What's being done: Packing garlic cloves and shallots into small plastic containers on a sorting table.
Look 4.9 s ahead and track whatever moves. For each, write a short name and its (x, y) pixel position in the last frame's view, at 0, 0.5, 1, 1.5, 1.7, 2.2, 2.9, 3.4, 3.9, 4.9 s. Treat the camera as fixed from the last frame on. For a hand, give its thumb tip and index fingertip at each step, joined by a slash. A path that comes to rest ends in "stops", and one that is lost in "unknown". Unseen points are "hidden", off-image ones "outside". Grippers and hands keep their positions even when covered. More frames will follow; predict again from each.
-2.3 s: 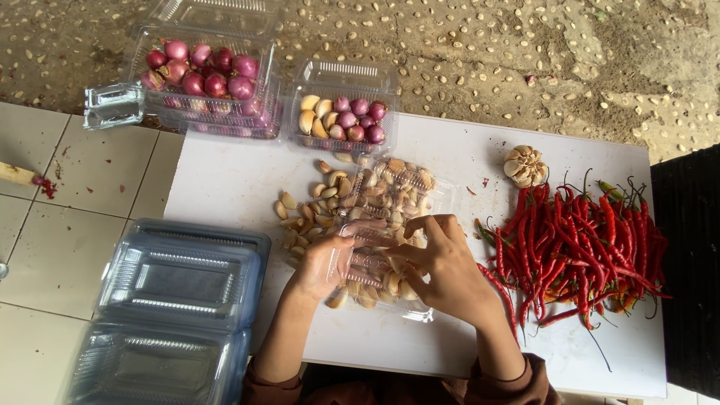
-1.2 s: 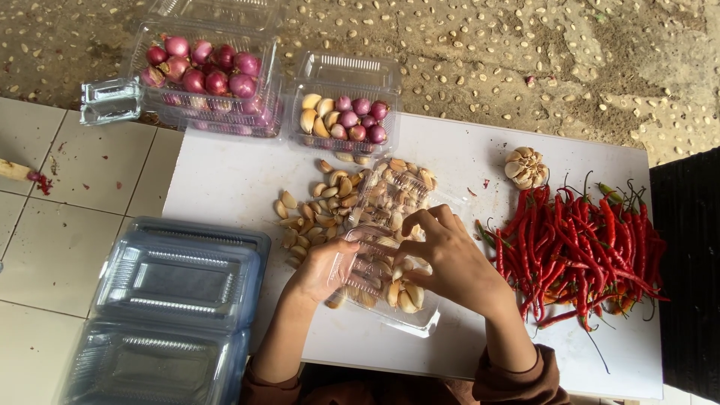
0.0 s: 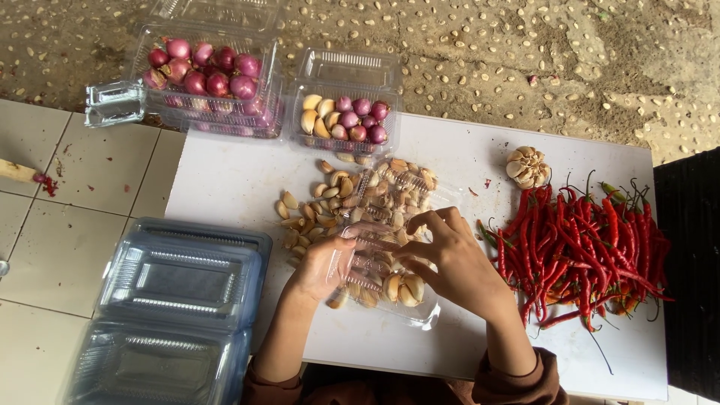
clear plastic clamshell container: (395, 243) (394, 242) (391, 240) (377, 225) (383, 232) stops
left hand: (358, 242)/(373, 225) (359, 242)/(373, 225) (356, 240)/(374, 223) (337, 228)/(361, 205) (347, 230)/(365, 210) (352, 238)/(363, 218) (343, 237)/(370, 214) (350, 236)/(366, 215) stops
right hand: (407, 268)/(407, 262) (406, 267)/(406, 259) (404, 263)/(399, 252) (401, 247)/(398, 235) (401, 249)/(398, 242) (390, 256)/(390, 250) (402, 249)/(402, 245) (400, 253)/(398, 249) (398, 254)/(394, 250) (398, 294)/(384, 278)

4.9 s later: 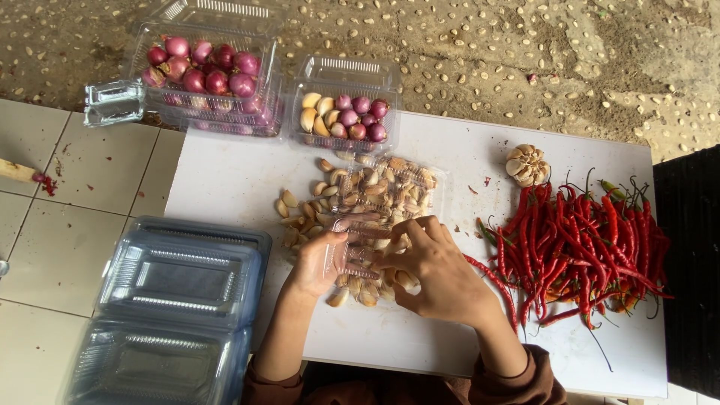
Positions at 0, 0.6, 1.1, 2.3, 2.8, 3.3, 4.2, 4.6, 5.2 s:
clear plastic clamshell container: (385, 234) (385, 234) (384, 234) (358, 218) (363, 218) (365, 219) (376, 225) (382, 230) (382, 230)
small tan garlic clove: hidden hidden hidden hidden hidden (430, 247) (417, 240) (391, 254) (390, 255)
large cream garlic clove: (381, 244) (381, 244) hidden (369, 223) (374, 225) (377, 226) (387, 239) stops
left hand: (352, 234)/(366, 213) (353, 236)/(365, 214) (353, 237)/(370, 215) (311, 221)/(341, 194) (316, 223)/(347, 194) (322, 222)/(351, 196) (339, 227)/(364, 206) (346, 232)/(368, 211) (347, 234)/(365, 210)
right hand: (398, 291)/(384, 275) (400, 290)/(387, 268) (402, 284)/(387, 251) (432, 253)/(424, 241) (422, 257)/(424, 238) (429, 260)/(425, 248) (419, 245)/(421, 236) (395, 258)/(394, 255) (397, 257)/(396, 255)

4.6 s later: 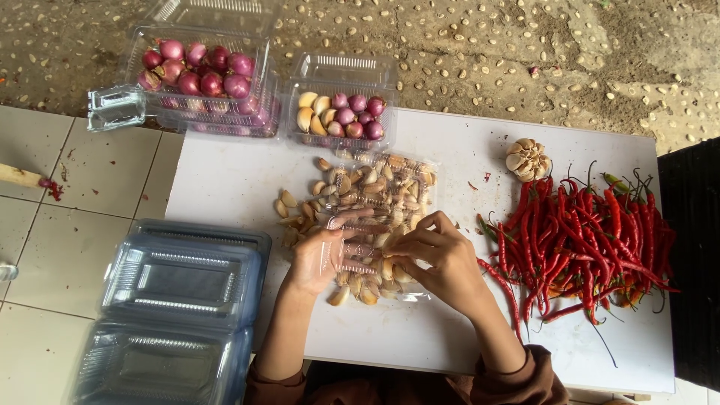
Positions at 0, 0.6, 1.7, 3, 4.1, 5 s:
clear plastic clamshell container: (379, 228) (380, 229) (380, 229) (358, 213) (362, 217) (391, 236)
small tan garlic clove: (388, 252) (388, 253) (387, 254) (369, 230) (377, 235) (399, 258)
pale garlic clove: hidden hidden hidden hidden (430, 202) (438, 216)
large cream garlic clove: (381, 240) (382, 240) (382, 240) (369, 219) (378, 223) (401, 247)
left hand: (342, 231)/(365, 210) (343, 233)/(363, 209) (341, 235)/(368, 210) (311, 224)/(339, 193) (319, 225)/(348, 198) (355, 236)/(375, 217)
right hand: (393, 256)/(392, 254) (395, 256)/(393, 253) (397, 256)/(394, 251) (433, 204)/(440, 183) (428, 206)/(426, 188) (434, 223)/(434, 207)

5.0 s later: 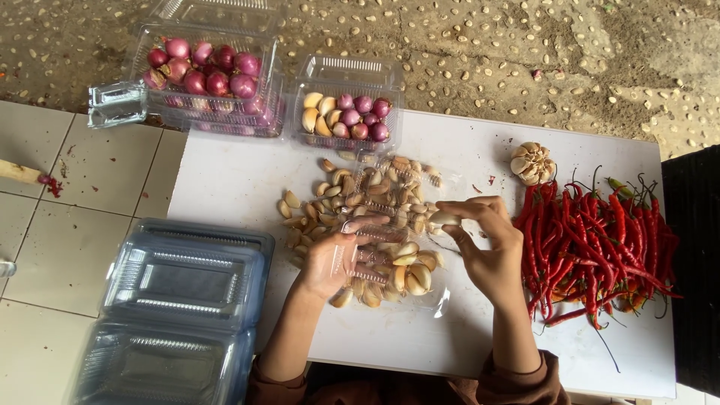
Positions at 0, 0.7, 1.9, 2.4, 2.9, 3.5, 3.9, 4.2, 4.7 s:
pale garlic clove: (444, 218) (384, 252) hidden hidden hidden hidden hidden hidden hidden
right hand: (440, 225)/(440, 209) (388, 262)/(384, 255) (391, 264)/(385, 257) (379, 266)/(385, 261) (383, 268)/(388, 262) (386, 276)/(388, 272) (387, 276)/(387, 269) (390, 273)/(386, 262) (400, 269)/(397, 256)

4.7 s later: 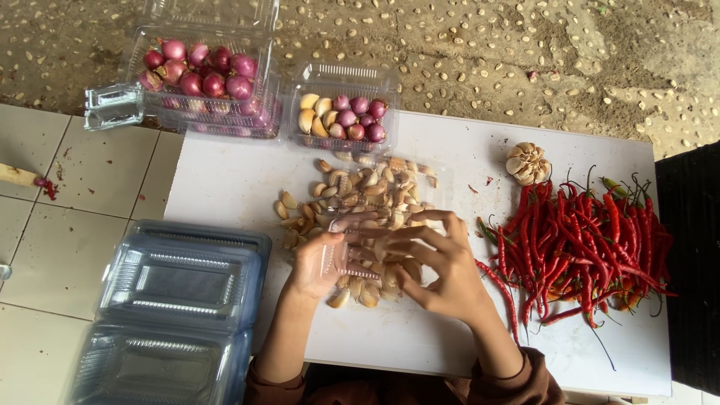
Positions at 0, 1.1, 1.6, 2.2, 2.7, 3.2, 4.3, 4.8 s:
clear plastic clamshell container: (384, 233) (347, 213) (350, 214) (363, 219) (386, 234) (395, 247) stops
pale garlic clove: hidden hidden (417, 224) (455, 200) (408, 244) (373, 275) hidden hidden
left hand: (360, 226)/(372, 210) (296, 227)/(327, 191) (304, 227)/(332, 191) (317, 224)/(348, 194) (347, 234)/(379, 216) (355, 248)/(377, 244) (354, 242)/(379, 228) (354, 243)/(374, 232)
right hand: (397, 270)/(394, 257) (414, 237)/(413, 216) (416, 235)/(412, 221) (451, 207)/(462, 195) (415, 254)/(411, 238) (378, 278)/(368, 277) (380, 285)/(361, 282) (392, 274)/(367, 271)

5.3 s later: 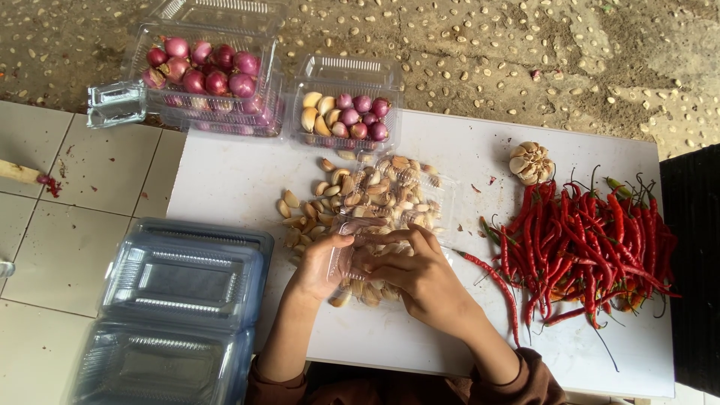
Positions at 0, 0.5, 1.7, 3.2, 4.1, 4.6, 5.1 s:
clear plastic clamshell container: (391, 240) (390, 238) (359, 210) (352, 209) (398, 242) stops
pale garlic clove: hidden hidden (354, 249) (351, 253) (382, 280) stops
ivory garlic clove: hidden hidden (431, 214) (421, 203) (408, 248) (369, 254) hidden
left hand: (352, 240)/(370, 222) (350, 237)/(370, 220) (309, 221)/(339, 187) (306, 226)/(336, 190) (355, 240)/(375, 223) (358, 229)/(377, 231) (358, 234)/(368, 238)
right hand: (387, 274)/(363, 273) (387, 272)/(365, 272) (424, 209)/(416, 198) (403, 206)/(409, 189) (414, 261)/(409, 240) (381, 263)/(370, 257) (376, 260)/(367, 261)

